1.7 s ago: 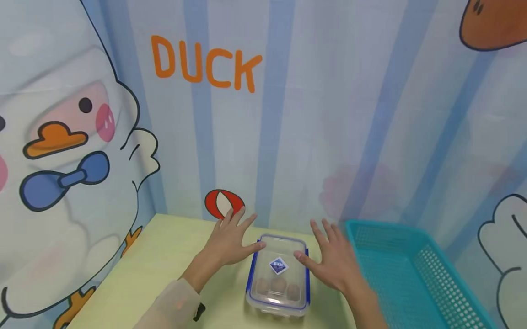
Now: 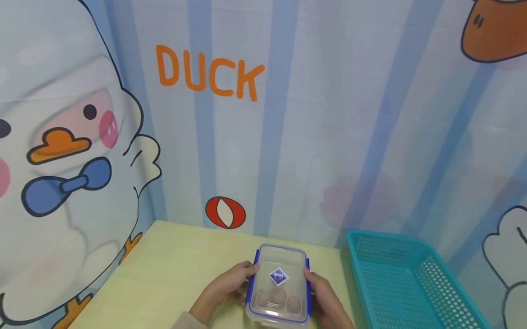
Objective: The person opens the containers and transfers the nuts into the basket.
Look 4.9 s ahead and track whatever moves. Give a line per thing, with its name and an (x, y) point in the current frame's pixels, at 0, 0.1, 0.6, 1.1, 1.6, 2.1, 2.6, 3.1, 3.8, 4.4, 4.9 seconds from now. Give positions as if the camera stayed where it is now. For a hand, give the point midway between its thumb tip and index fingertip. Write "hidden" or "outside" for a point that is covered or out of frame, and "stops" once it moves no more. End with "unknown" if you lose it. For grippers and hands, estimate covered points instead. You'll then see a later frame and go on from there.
clear plastic lid with blue rim: (279, 282) (279, 282) (279, 281) (279, 281) (280, 281) (281, 281) (281, 281) (281, 281) (282, 280) (281, 277) (278, 271)
left hand: (260, 262) (259, 262) (259, 261) (259, 261) (259, 261) (260, 260) (261, 260) (254, 256) (259, 261) (259, 258) (257, 249)

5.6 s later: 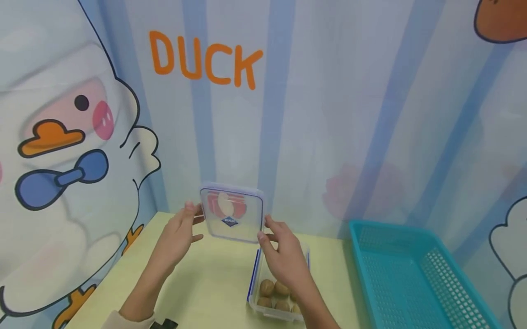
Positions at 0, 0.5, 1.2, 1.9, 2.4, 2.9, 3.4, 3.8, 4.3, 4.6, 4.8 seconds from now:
clear plastic lid with blue rim: (233, 214) (213, 236) (190, 265) (188, 277) stops
left hand: (203, 200) (191, 215) (176, 243) (176, 256) unknown
right hand: (262, 219) (247, 230) (223, 259) (223, 276) (220, 275) (235, 254) (269, 244) (278, 251) (278, 258) (277, 255) (273, 253)

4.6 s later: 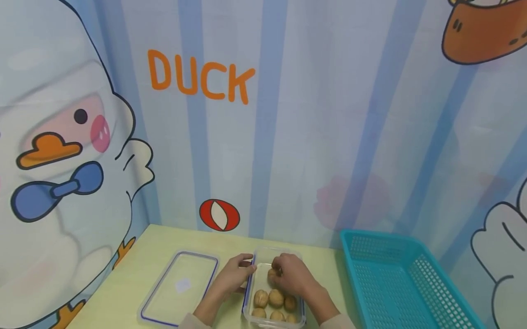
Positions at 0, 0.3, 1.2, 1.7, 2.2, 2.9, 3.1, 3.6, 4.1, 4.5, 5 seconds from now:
walnut: (273, 276) (271, 271) (303, 247) (357, 236) (361, 251) (358, 259) (358, 260) (367, 278) stops
right hand: (271, 265) (267, 262) (298, 241) (346, 230) (350, 244) (348, 251) (348, 251) (349, 249) (328, 222) (286, 232) (262, 254)

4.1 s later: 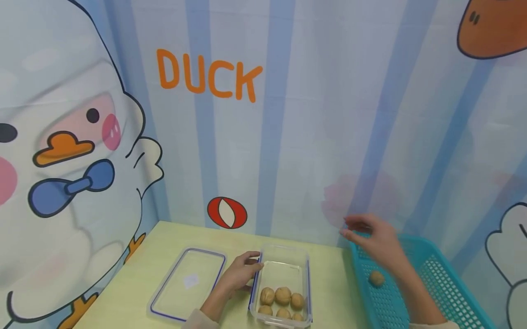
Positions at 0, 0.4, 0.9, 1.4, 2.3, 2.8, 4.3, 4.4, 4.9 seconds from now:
walnut: (267, 296) (267, 296) (267, 296) (267, 296) (267, 297) (268, 291) (367, 235) (371, 235) (381, 242)
right hand: (335, 221) (293, 231) (268, 253) (264, 275) (263, 286) (265, 282) (355, 229) (359, 229) (369, 234)

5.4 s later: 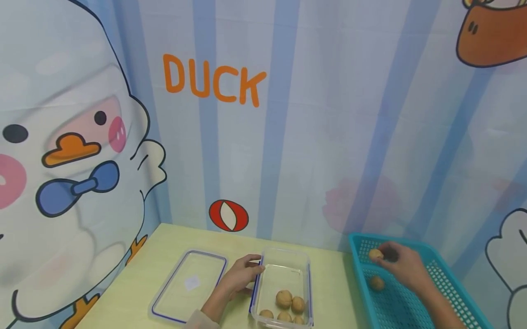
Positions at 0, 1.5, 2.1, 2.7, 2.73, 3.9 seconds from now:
walnut: (375, 256) (385, 273) stops
right hand: (364, 248) (357, 233) (300, 243) (274, 270) (274, 271) (274, 284)

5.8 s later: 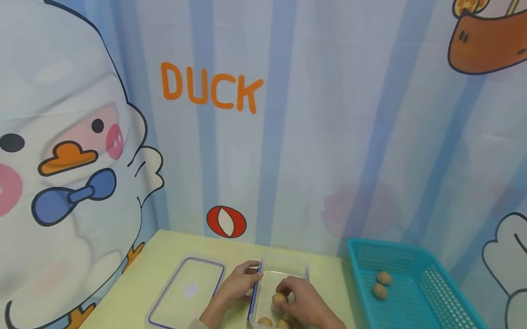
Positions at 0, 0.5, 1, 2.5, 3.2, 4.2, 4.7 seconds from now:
walnut: (279, 300) (278, 296) (285, 277) (371, 255) (367, 271) (366, 278) (365, 283)
right hand: (274, 289) (271, 284) (280, 267) (359, 246) (357, 260) (319, 243) (270, 285)

